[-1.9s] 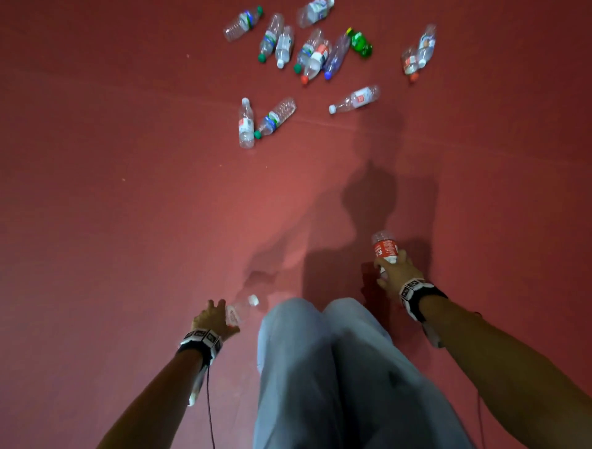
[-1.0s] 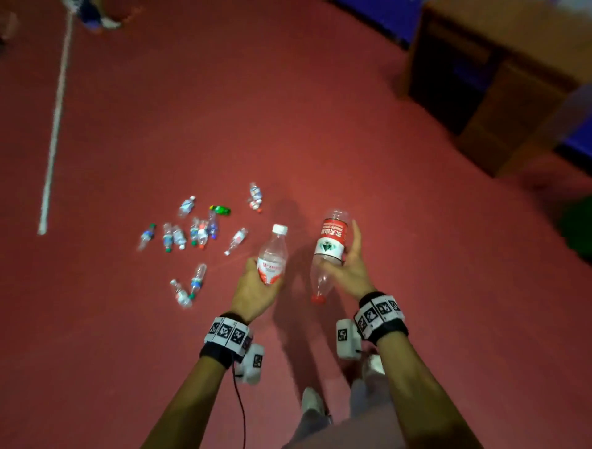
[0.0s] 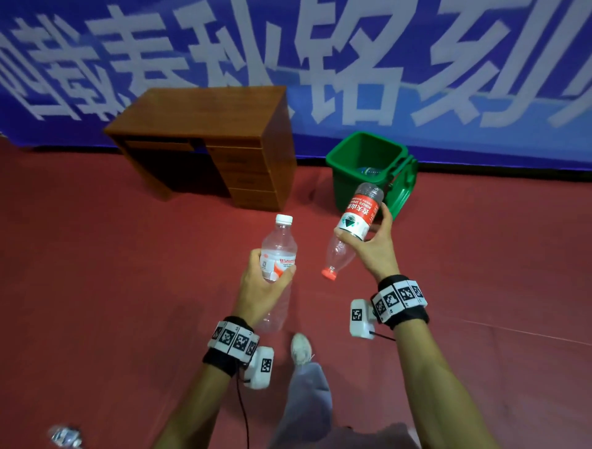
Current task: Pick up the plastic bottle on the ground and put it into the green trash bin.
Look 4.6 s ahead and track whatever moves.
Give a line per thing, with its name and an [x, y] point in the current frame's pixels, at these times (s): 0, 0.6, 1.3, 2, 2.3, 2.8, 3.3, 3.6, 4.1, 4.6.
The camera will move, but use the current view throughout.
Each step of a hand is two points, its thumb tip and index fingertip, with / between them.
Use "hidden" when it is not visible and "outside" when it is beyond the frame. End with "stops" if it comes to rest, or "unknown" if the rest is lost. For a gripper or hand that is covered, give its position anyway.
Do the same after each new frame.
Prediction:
clear bottle with white cap and white-red label: [277, 270] [282, 146] [300, 82] [342, 99] [354, 120] [354, 120] hidden hidden hidden hidden
large clear bottle with red cap and red-white label: [354, 228] [346, 126] [350, 76] [364, 107] [364, 107] hidden hidden hidden hidden hidden
left hand: [292, 268]/[273, 258] [291, 146]/[283, 137] [306, 78]/[302, 76] [349, 93]/[343, 92] [352, 111]/[349, 108] [328, 80]/[327, 77] [255, 64]/[252, 63] [180, 116]/[176, 116] [98, 236]/[91, 240] outside
right hand: [338, 232]/[379, 202] [333, 125]/[369, 111] [344, 70]/[368, 71] [381, 97]/[386, 106] [387, 102]/[388, 108] [362, 75]/[364, 77] [266, 72]/[265, 75] [197, 111]/[192, 111] [94, 205]/[84, 207] outside

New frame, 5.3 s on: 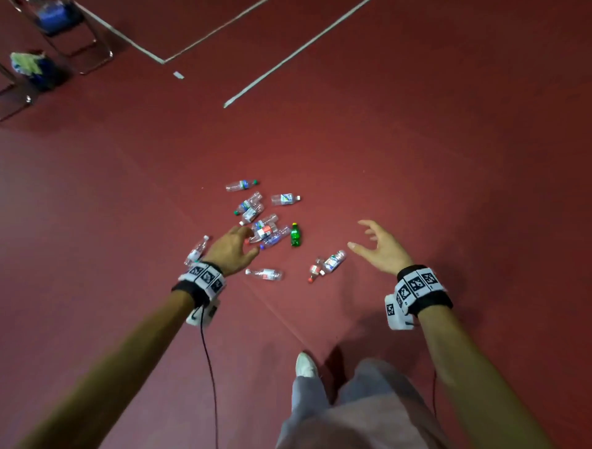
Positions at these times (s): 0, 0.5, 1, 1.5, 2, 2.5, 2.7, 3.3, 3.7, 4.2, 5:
clear bottle with white cap and white label with red square: [265, 274] [265, 274] [265, 274] [260, 276] [248, 256] [209, 234] [148, 285] outside hidden hidden hidden
clear bottle with white cap and colorful picture label: [334, 261] [334, 261] [334, 261] [333, 254] [329, 214] [261, 193] [187, 233] outside hidden hidden hidden
left hand: [258, 248]/[250, 238] [252, 238]/[243, 229] [265, 268]/[261, 255] [271, 271]/[270, 267] [253, 259]/[243, 249] [224, 236]/[205, 240] [165, 280]/[146, 291] outside unknown
right hand: [350, 245]/[359, 225] [349, 244]/[352, 229] [332, 258]/[333, 247] [322, 260]/[329, 256] [331, 230]/[325, 219] [261, 211]/[247, 193] [190, 255]/[167, 232] outside unknown

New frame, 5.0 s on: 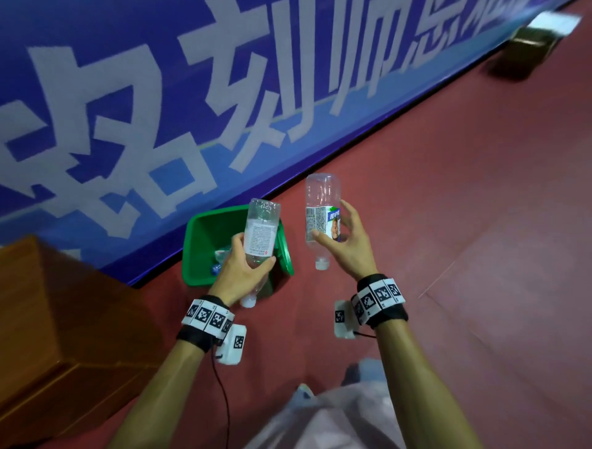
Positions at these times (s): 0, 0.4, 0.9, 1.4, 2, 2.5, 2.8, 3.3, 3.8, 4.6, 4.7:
clear bottle with white cap and white label with red square: [259, 244] [247, 190] [194, 188] [191, 206] [208, 195] hidden hidden hidden hidden hidden hidden
clear bottle with white cap and colorful picture label: [323, 218] [292, 160] [245, 167] [218, 198] hidden hidden hidden hidden hidden hidden hidden
left hand: [273, 261]/[253, 239] [263, 201]/[244, 192] [208, 189]/[191, 189] [200, 205]/[186, 203] [218, 172]/[215, 163] [323, 190]/[329, 184] [465, 343]/[478, 330] outside unknown
right hand: [313, 232]/[339, 200] [287, 169]/[304, 151] [238, 167]/[254, 166] [235, 185]/[244, 187] [246, 156]/[255, 157] [348, 205]/[365, 201] [516, 380]/[559, 387] unknown

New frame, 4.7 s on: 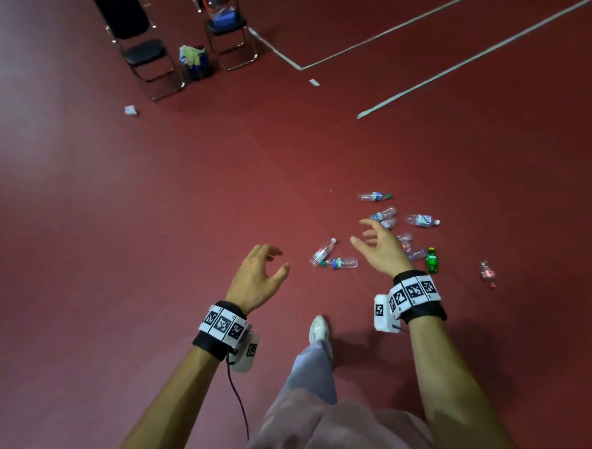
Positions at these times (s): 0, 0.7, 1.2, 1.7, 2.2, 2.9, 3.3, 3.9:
small green bottle with yellow cap: [432, 260] [432, 260] [432, 260] [432, 260] [432, 260] [434, 259] [454, 226] outside
small clear bottle with red cap and red label: [487, 273] [487, 273] [487, 273] [487, 273] [487, 273] [489, 268] [540, 244] outside
left hand: [289, 265]/[282, 256] [405, 158]/[401, 151] [448, 192]/[441, 184] [445, 219]/[443, 212] [428, 252]/[432, 248] [428, 260]/[432, 259] [445, 230]/[448, 225] outside/[580, 128]
right hand: [351, 239]/[358, 225] [474, 209]/[488, 207] [521, 231]/[526, 230] [539, 260]/[542, 257] [507, 276]/[504, 269] [488, 279]/[484, 274] [542, 259]/[534, 248] outside

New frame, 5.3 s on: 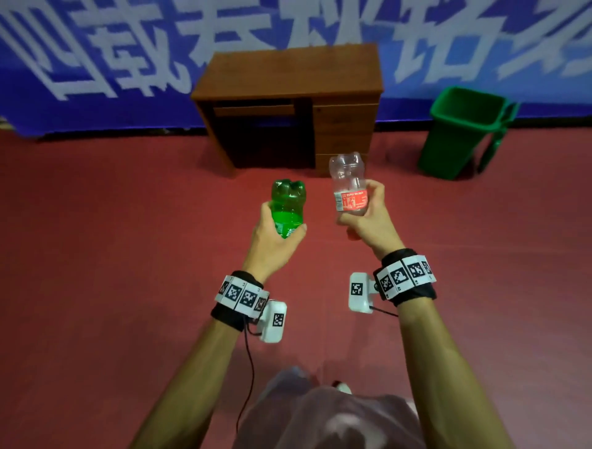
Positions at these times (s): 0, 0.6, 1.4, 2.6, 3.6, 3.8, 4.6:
small green bottle with yellow cap: [287, 213] [392, 123] [442, 36] [459, 8] [463, 65] [466, 74] outside
small clear bottle with red cap and red label: [350, 190] [443, 141] [496, 67] [500, 63] [472, 132] stops
left hand: [304, 225]/[287, 207] [399, 135]/[390, 119] [449, 44]/[441, 35] [465, 10]/[458, 6] [476, 54]/[461, 58] [473, 66]/[460, 64] outside
right hand: [341, 223]/[357, 191] [435, 124]/[453, 117] [488, 31]/[505, 33] [491, 11]/[505, 16] [499, 68]/[506, 74] [511, 55]/[516, 61] outside

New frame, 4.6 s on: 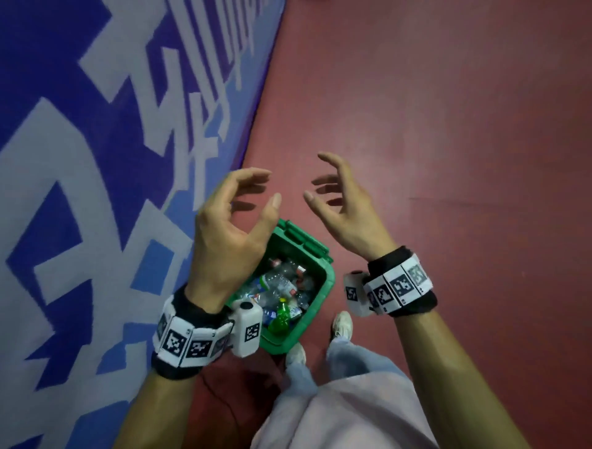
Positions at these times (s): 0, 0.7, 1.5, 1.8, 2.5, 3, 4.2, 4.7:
left hand: [274, 197]/[269, 178] outside outside outside unknown
right hand: [306, 194]/[320, 157] outside outside outside unknown

